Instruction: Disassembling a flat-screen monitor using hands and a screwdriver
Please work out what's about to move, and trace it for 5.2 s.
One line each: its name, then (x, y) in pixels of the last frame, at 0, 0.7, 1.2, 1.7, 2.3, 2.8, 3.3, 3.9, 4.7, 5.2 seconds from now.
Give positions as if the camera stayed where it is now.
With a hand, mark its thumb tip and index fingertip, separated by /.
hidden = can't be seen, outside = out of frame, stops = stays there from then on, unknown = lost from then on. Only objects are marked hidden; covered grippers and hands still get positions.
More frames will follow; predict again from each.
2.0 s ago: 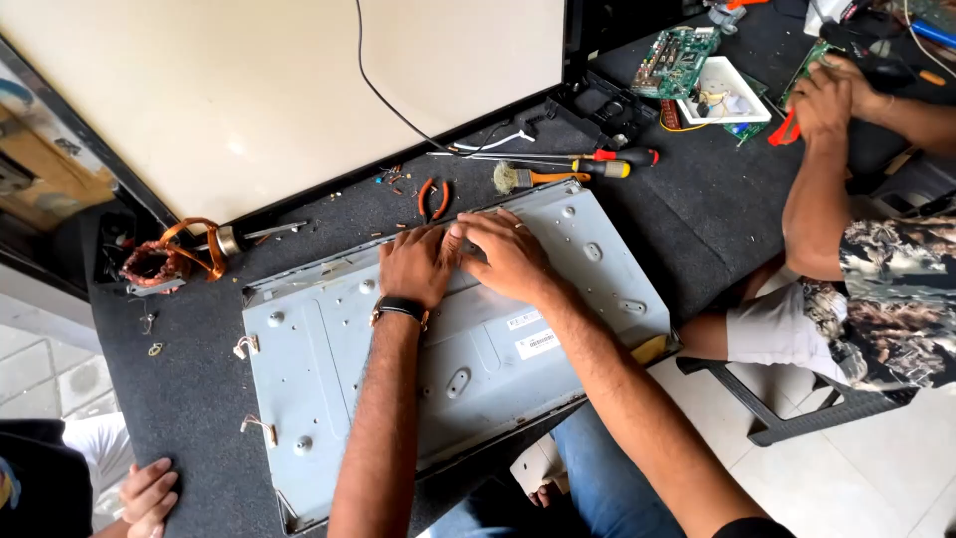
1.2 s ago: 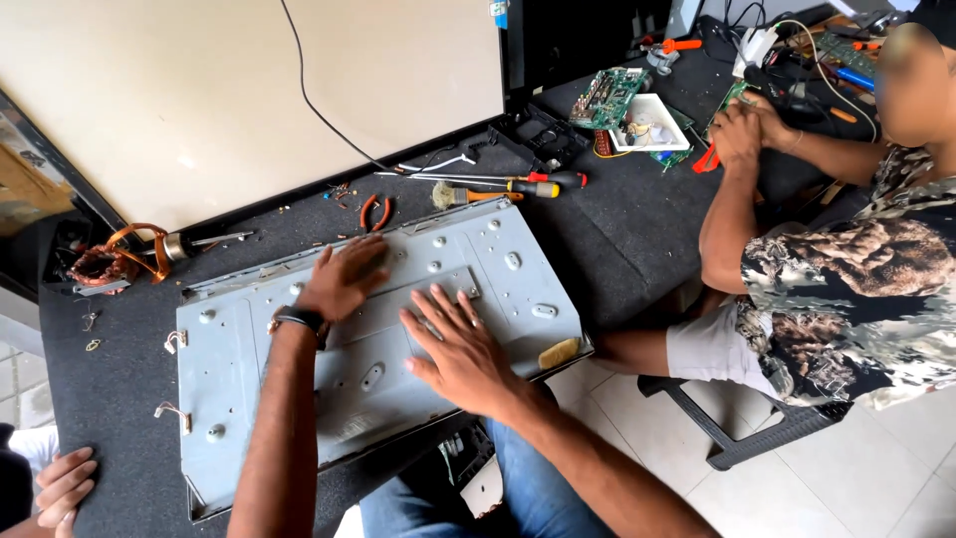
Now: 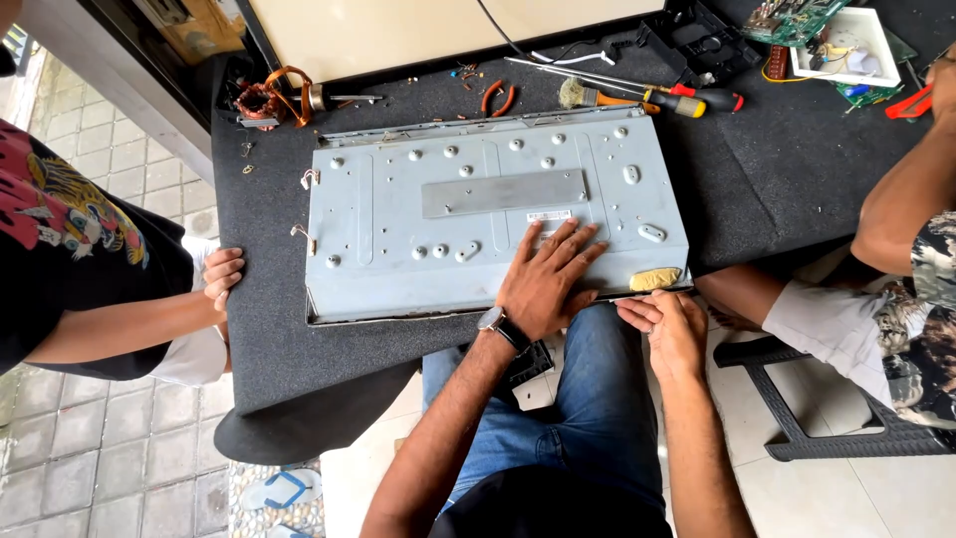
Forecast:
grey metal-backed monitor backlight unit: (496, 214) (496, 214) (496, 214) (496, 214) (506, 212) (498, 193) (493, 195) (506, 209) stops
rusty metal bezel frame: (471, 312) (466, 315) (470, 315) (492, 311) (458, 302) (536, 294) (531, 290) (531, 290) (522, 290) (522, 290)
left hand: (595, 294)/(607, 243) (600, 304)/(624, 239) (603, 312)/(625, 238) (619, 309)/(631, 234) (628, 292)/(671, 220) (621, 248)/(665, 192) (636, 273)/(672, 187) (374, 271)/(315, 248) (327, 308)/(320, 323) (342, 312)/(332, 311)
right hand: (654, 291)/(651, 297) (652, 296)/(653, 298) (656, 298)/(652, 288) (664, 309)/(654, 277) (663, 307)/(656, 294) (666, 299)/(657, 280) (684, 294)/(648, 272) (642, 255)/(603, 246) (592, 256)/(568, 234) (605, 252)/(572, 236)

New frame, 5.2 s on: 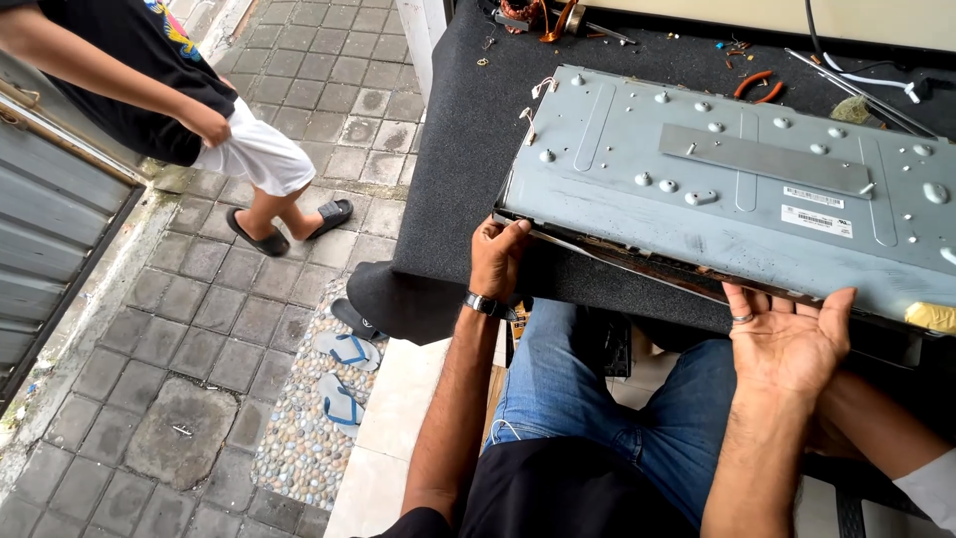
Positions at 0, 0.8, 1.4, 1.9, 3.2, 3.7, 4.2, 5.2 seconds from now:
grey metal-backed monitor backlight unit: (750, 197) (751, 192) (752, 196) (748, 200) (713, 175) (745, 169) (745, 148) (904, 16)
rusty metal bezel frame: (680, 288) (681, 289) (674, 285) (633, 271) (631, 285) (644, 325) (640, 325) (670, 315)
left hand: (526, 224)/(516, 220) (521, 230)/(505, 228) (521, 226)/(501, 231) (526, 226)/(511, 217) (533, 252)/(519, 244) (477, 249)/(484, 228) (480, 257)/(486, 242) (681, 17)/outside
right hand: (852, 289)/(806, 257) (853, 291)/(797, 257) (754, 276)/(762, 288) (725, 261)/(698, 252) (752, 231)/(705, 216) (861, 224)/(829, 205) (841, 206)/(837, 181) (849, 187)/(820, 165)

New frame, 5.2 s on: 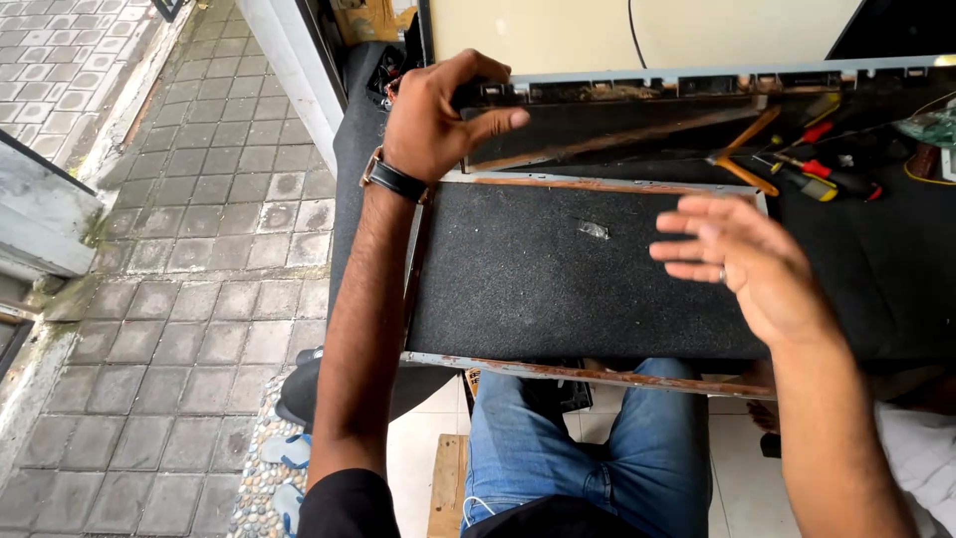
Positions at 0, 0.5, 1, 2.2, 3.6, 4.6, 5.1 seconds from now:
grey metal-backed monitor backlight unit: (702, 93) (700, 14) outside outside (711, 8) (669, 58) (656, 58)
black LCD glass panel: (672, 142) (678, 74) (676, 68) (663, 72) (683, 89) (661, 212) (653, 237)
left hand: (530, 116)/(503, 84) (514, 5)/(471, 17) outside outside (488, 3)/outside outside/(454, 16) outside/(456, 16)
right hand: (705, 230)/(681, 211) (653, 410)/(649, 363) (648, 391)/(650, 362) (672, 358)/(671, 340) (779, 38)/(706, 95) (713, 225)/(686, 209) (684, 289)/(670, 249)

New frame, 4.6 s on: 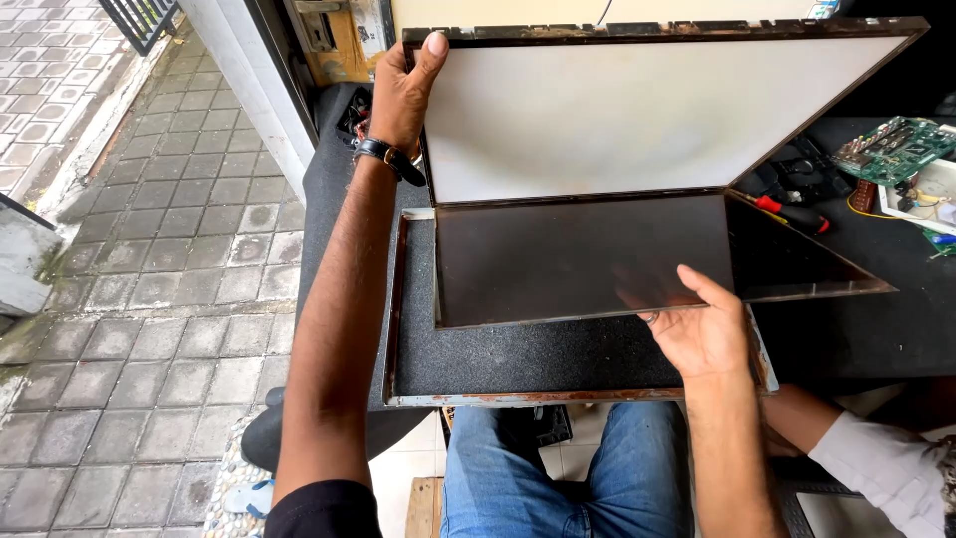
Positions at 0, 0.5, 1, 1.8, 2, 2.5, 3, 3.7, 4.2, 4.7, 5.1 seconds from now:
grey metal-backed monitor backlight unit: (627, 112) (615, 111) (626, 115) (620, 115) (622, 115) (618, 117) (610, 118) (619, 120) (585, 129) (584, 122) (610, 108)
black LCD glass panel: (627, 257) (621, 281) (592, 304) (580, 289) (576, 289) (582, 292) (583, 288) (572, 294) stops
right hand: (678, 270)/(651, 252) (653, 332)/(638, 290) (623, 366)/(620, 335) (600, 349)/(592, 331) (601, 338)/(601, 315) (607, 340)/(595, 323) (600, 354)/(590, 381) (598, 385)/(575, 398) (604, 376)/(588, 407) (654, 343)/(629, 344) (777, 145)/(836, 129)

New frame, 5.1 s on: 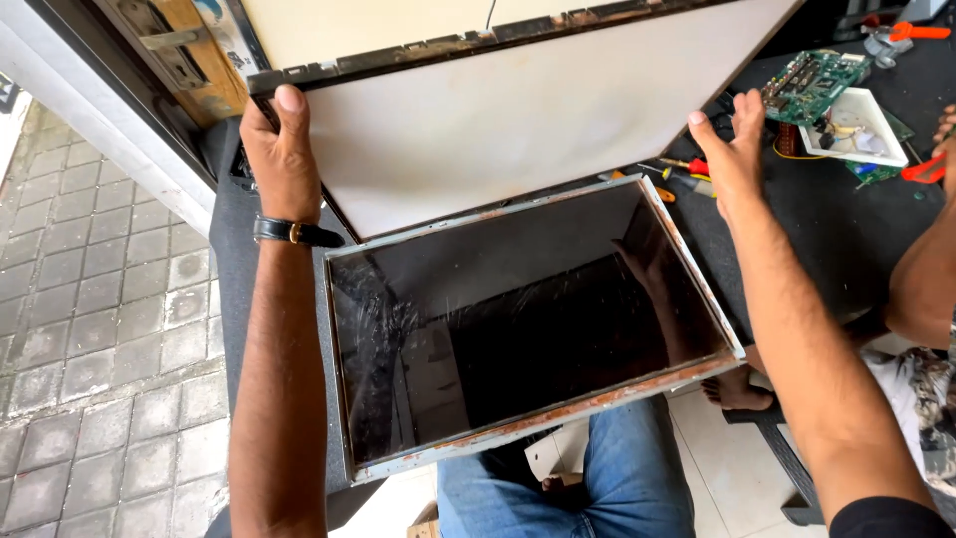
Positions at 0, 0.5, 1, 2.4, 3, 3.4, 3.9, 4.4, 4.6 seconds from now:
grey metal-backed monitor backlight unit: (515, 117) (541, 93) (578, 235) (512, 331) (520, 340) (516, 340) (525, 339) (526, 323) (531, 320)
left hand: (286, 89)/(283, 129) (253, 111)/(281, 139) (189, 216)/(228, 211) (291, 299)/(311, 307) (308, 315)/(300, 306) (312, 355)/(302, 393) (332, 355)/(293, 382) (326, 346)/(291, 375) (306, 339)/(296, 371)
right hand: (694, 117)/(748, 91) (704, 75)/(723, 44) unknown

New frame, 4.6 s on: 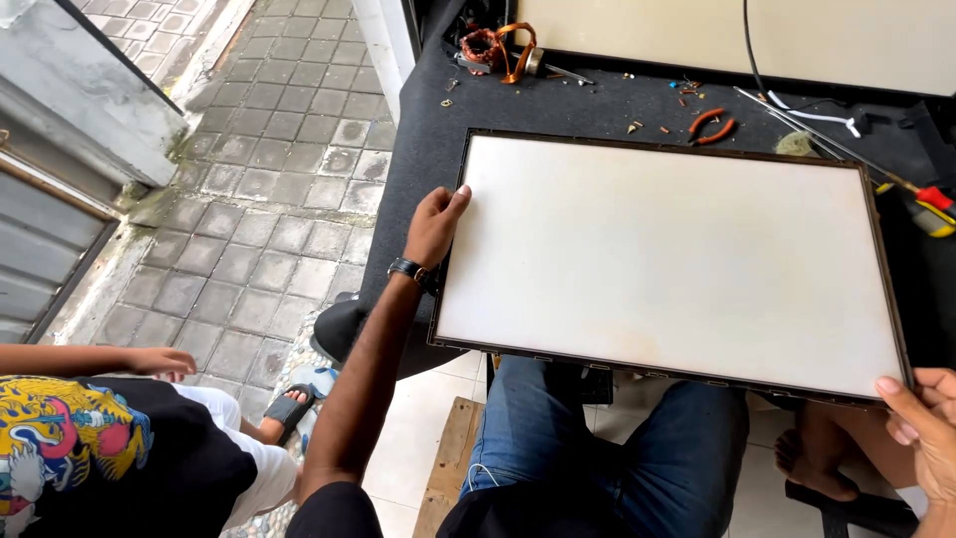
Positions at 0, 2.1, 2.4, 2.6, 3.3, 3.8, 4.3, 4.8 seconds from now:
grey metal-backed monitor backlight unit: (668, 262) (671, 260) (656, 257) (677, 269) (652, 275) (630, 265) stops
left hand: (467, 189)/(448, 213) (411, 182)/(429, 174) (416, 186)/(430, 176) (430, 195)/(441, 185) (441, 210)/(447, 189) (449, 205)/(457, 190) (420, 194)/(430, 180) (767, 403)/(802, 382)

